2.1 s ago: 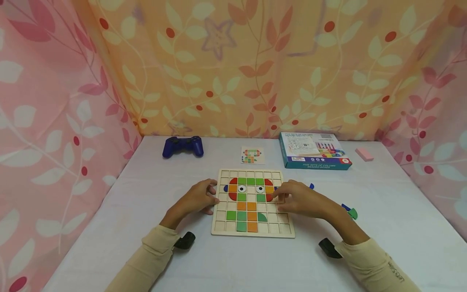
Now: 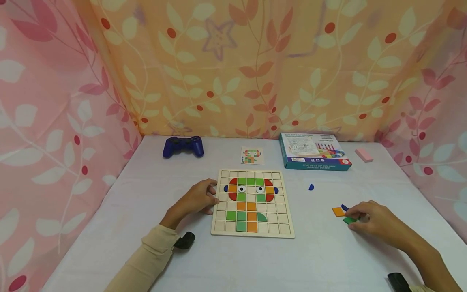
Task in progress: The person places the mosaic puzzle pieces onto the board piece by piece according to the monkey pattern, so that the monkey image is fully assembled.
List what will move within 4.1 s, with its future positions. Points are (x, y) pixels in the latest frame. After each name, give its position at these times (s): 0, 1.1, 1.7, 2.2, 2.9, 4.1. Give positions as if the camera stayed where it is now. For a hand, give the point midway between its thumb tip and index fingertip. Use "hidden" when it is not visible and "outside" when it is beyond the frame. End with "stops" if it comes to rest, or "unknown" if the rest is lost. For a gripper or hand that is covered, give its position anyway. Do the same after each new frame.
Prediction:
green quarter-circle tile: (349, 220) (295, 203) (269, 203) (249, 205) (232, 206) (232, 206)
right hand: (347, 223) (293, 206) (266, 207) (246, 209) (228, 210) (264, 204)

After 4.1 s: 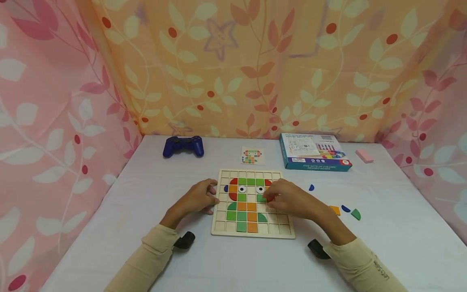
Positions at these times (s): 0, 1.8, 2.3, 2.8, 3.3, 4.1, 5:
green quarter-circle tile: (355, 214) (357, 214) (358, 221) (359, 220) (335, 213) (272, 209) (232, 220)
right hand: (264, 205) (351, 215) (359, 222) (358, 223) (333, 217) (268, 212) (229, 226)

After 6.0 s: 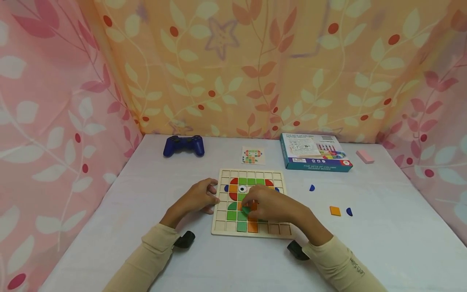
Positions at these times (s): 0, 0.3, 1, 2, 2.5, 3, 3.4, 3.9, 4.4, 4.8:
green quarter-circle tile: (246, 211) (273, 201) (298, 203) stops
orange square tile: (335, 211) hidden hidden (334, 209) (299, 207) (262, 210) (243, 217) (231, 223) stops
right hand: (243, 214) (270, 206) (310, 208) (333, 214) (298, 210) (260, 214) (239, 220) (228, 228) (230, 228) (251, 218)

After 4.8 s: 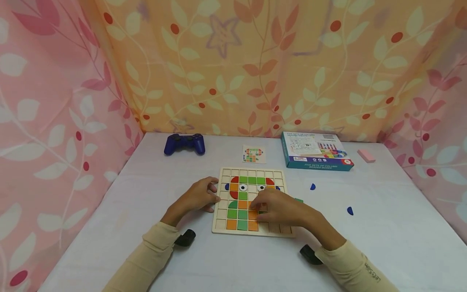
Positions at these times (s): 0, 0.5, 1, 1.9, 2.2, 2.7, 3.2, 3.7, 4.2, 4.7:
green quarter-circle tile: (299, 200) (299, 200) (299, 202) (279, 204) (262, 206) (236, 215) (222, 221) stops
right hand: (252, 217) (287, 206) (295, 206) (275, 205) (257, 210) (232, 221) (218, 228) (217, 229) (237, 203) (282, 182)

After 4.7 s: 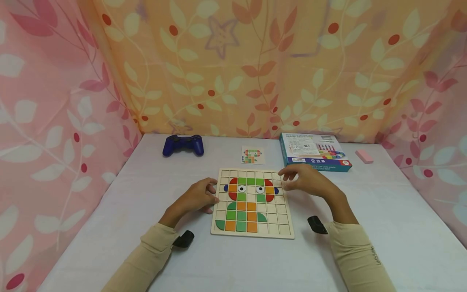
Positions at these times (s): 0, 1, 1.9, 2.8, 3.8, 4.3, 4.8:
blue semicircle tile: (311, 188) (311, 188) (310, 186) (262, 193) (226, 211) (220, 214) (218, 214)
right hand: (281, 183) (310, 188) (306, 190) (260, 196) (221, 216) (215, 215) (220, 212)

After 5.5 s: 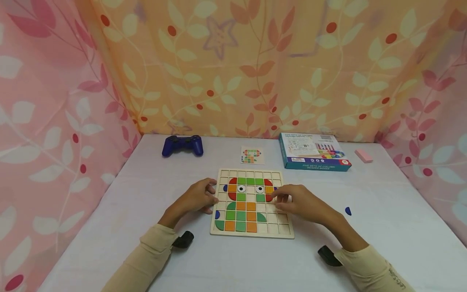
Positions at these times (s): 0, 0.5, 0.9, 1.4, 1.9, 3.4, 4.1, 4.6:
blue semicircle tile: (348, 211) (348, 209) (348, 207) (348, 205) (346, 204) (277, 196) (233, 200) hidden
right hand: (273, 204) (312, 209) (336, 214) (347, 209) (345, 205) (275, 198) (229, 203) unknown

